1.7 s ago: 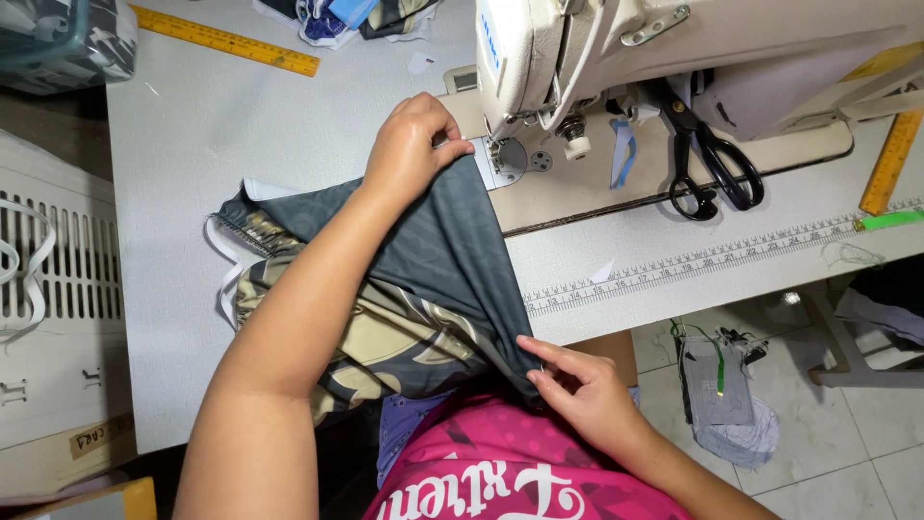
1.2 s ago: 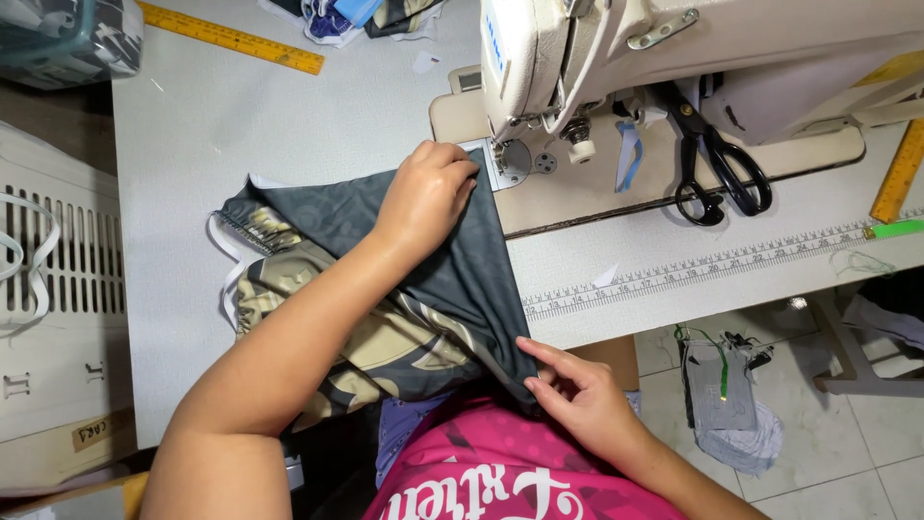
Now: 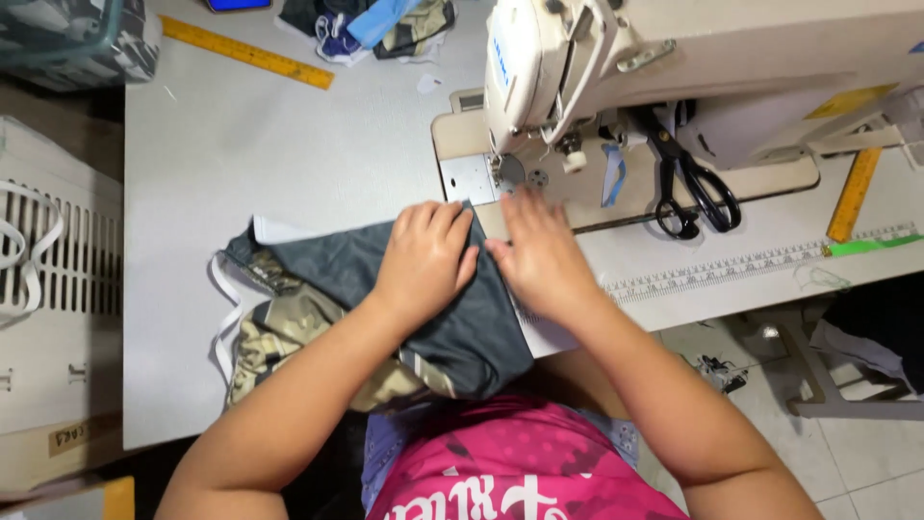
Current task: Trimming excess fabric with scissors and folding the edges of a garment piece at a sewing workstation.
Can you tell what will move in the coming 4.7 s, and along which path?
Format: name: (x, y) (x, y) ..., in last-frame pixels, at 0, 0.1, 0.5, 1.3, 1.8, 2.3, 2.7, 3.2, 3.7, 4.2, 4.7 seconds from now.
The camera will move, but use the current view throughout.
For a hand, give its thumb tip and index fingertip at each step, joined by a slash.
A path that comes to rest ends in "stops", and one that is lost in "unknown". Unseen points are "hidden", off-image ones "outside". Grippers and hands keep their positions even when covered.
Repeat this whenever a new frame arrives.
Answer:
dark gray and gold printed garment: (375, 306) (369, 310) (354, 321) (395, 285) (393, 289) (395, 294) (394, 292) stops
left hand: (476, 249)/(469, 214) (471, 259)/(467, 218) (465, 277)/(459, 244) (499, 234)/(501, 196) (496, 229)/(499, 195) (496, 236)/(503, 195) (498, 236)/(498, 195) (490, 225)/(497, 186) (489, 221)/(498, 189) (490, 220)/(498, 191) (495, 251)/(501, 209)
right hand: (487, 239)/(505, 194) (471, 242)/(482, 200) (405, 273)/(376, 231) (523, 288)/(538, 278) (534, 326)/(543, 280) (562, 345)/(555, 314) (551, 346)/(544, 311) (558, 330)/(551, 296) (555, 331)/(547, 296) (546, 321)/(526, 307) (549, 352)/(544, 320)

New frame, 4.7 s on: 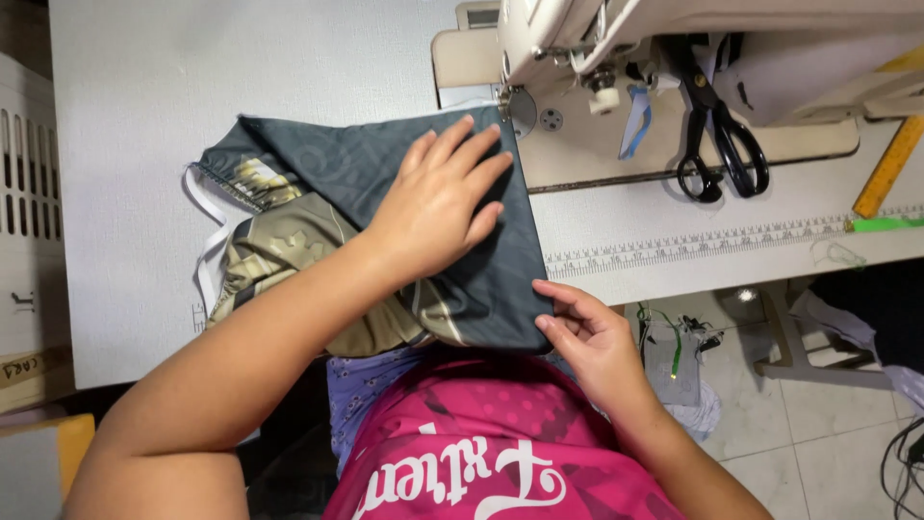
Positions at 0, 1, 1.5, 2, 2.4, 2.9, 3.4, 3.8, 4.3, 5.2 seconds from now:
dark gray and gold printed garment: (375, 238) (372, 248) (367, 259) (362, 276) (366, 270) (373, 274) (362, 280) (363, 279) (367, 274) (371, 267)
left hand: (496, 208)/(507, 159) (481, 226)/(480, 158) (396, 297)/(370, 221) (355, 347)/(278, 272) (442, 248)/(411, 170) (435, 233)/(405, 152) (429, 233)/(397, 153) (427, 234)/(394, 157) (396, 238)/(361, 158) (394, 230)/(363, 147)
right hand: (544, 321)/(542, 286) (540, 352)/(549, 306) (528, 368)/(556, 308) (535, 366)/(543, 317) (537, 357)/(537, 316) (540, 365)/(536, 316) (536, 367)/(531, 319) (534, 371)/(534, 320) (543, 369)/(540, 319) (540, 368)/(537, 316)

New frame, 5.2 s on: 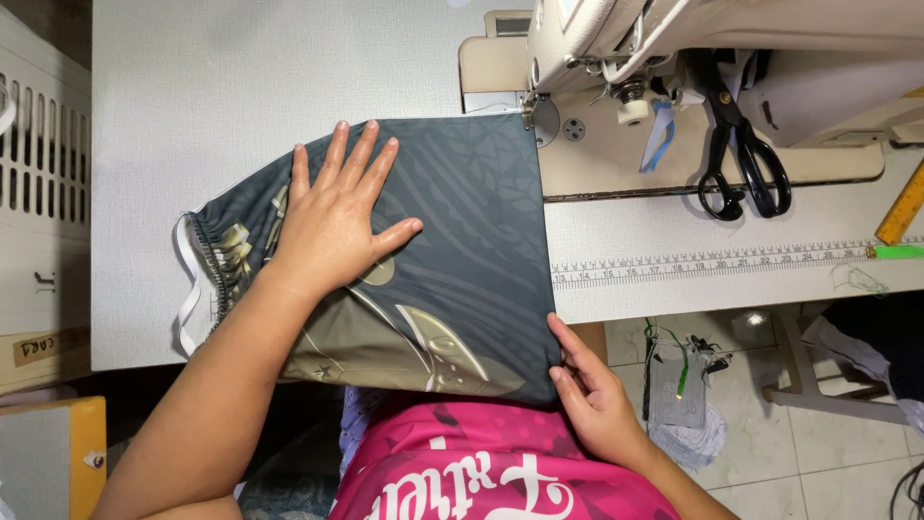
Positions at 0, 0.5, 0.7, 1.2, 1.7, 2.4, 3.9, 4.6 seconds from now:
dark gray and gold printed garment: (393, 260) (392, 262) (393, 261) (394, 261) (394, 257) (379, 219) (376, 195) (370, 189)
left hand: (418, 225)/(393, 141) (418, 224)/(393, 140) (418, 225)/(394, 140) (417, 224)/(394, 139) (416, 222)/(395, 138) (405, 152)/(391, 69) (423, 35)/outside (446, 36)/(492, 14)
right hand: (555, 371)/(554, 320) (553, 372)/(552, 320) (555, 373)/(552, 320) (554, 371)/(552, 318) (555, 369)/(552, 315) (541, 323)/(530, 268) (551, 212)/(532, 160) (539, 207)/(526, 151)

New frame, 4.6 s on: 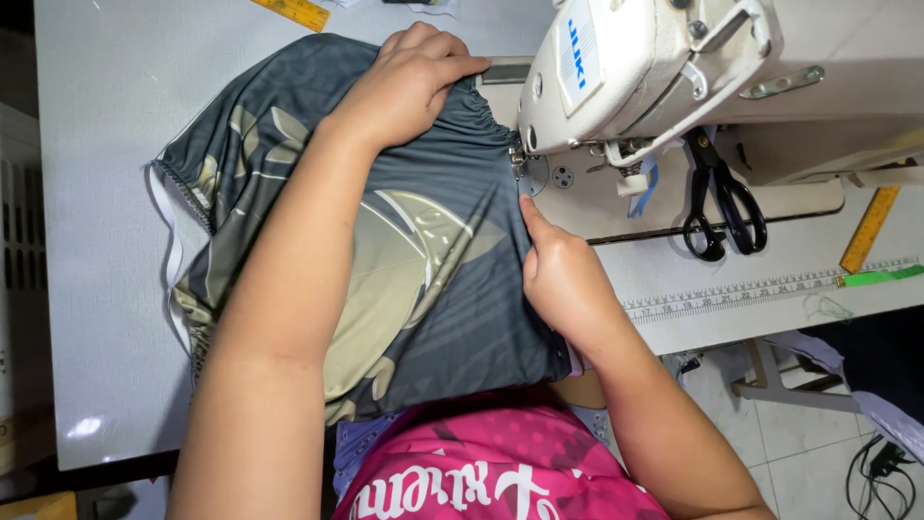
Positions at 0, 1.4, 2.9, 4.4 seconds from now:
dark gray and gold printed garment: (368, 238) (377, 225) (398, 228) (381, 297)
left hand: (442, 82)/(488, 61) outside (490, 169)/(495, 101) (534, 496)/(524, 449)
right hand: (542, 252)/(526, 195) (547, 244)/(530, 191) (563, 373)/(573, 305) (562, 421)/(559, 388)

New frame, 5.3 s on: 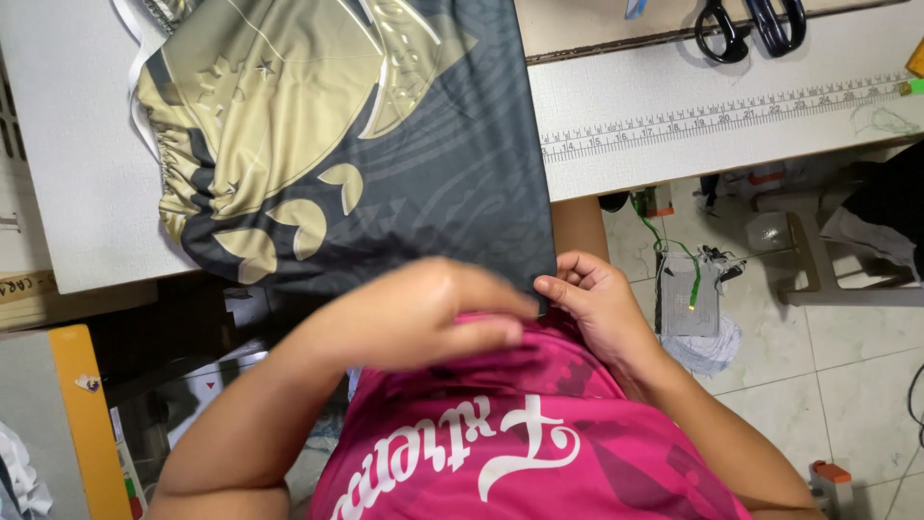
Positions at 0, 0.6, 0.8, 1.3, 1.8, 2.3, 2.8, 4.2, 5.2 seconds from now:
dark gray and gold printed garment: (354, 130) (341, 87) (338, 90) (337, 94) (342, 102) (330, 73) (332, 74) (325, 74) (326, 63)
left hand: (518, 331)/(537, 317) (552, 194)/(545, 106) (552, 194)/(546, 104) (550, 191)/(545, 104) (487, 35)/outside (443, 1)/outside (446, 4)/outside (444, 5)/outside (464, 13)/outside
right hand: (536, 284)/(543, 275) (535, 253)/(539, 233) (536, 238)/(540, 232) (540, 234)/(559, 207) (524, 247)/(523, 196) (518, 247)/(515, 193) (529, 247)/(526, 193) (522, 237)/(518, 187) (526, 245)/(517, 187)

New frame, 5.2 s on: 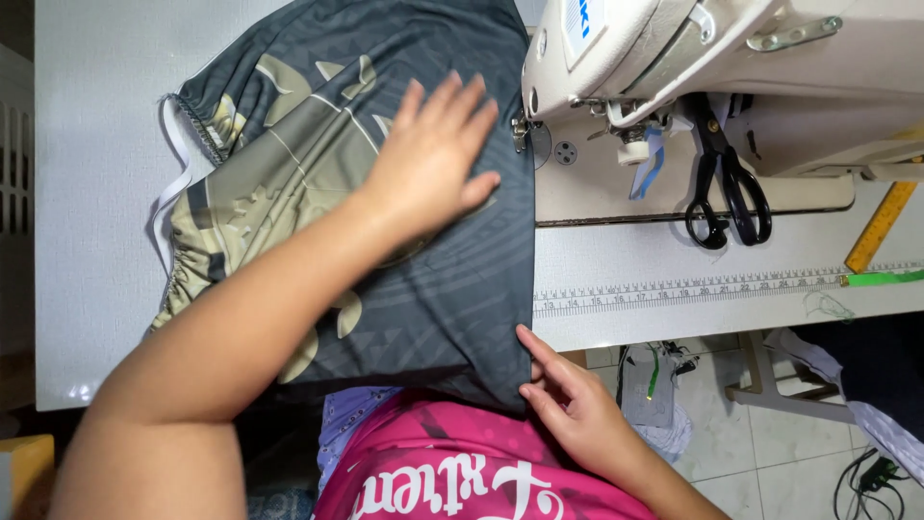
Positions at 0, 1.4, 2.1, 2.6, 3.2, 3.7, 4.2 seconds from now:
dark gray and gold printed garment: (361, 205) (363, 184) stops
left hand: (495, 181)/(492, 103) (530, 358)/(540, 273) (529, 331)/(525, 239) (508, 103)/(528, 62) stops
right hand: (526, 390)/(522, 331) (563, 101)/(569, 97) (583, 140)/(582, 141) (531, 244)/(545, 245) (536, 257)/(535, 218) (526, 264)/(530, 221) (528, 262)/(529, 220)

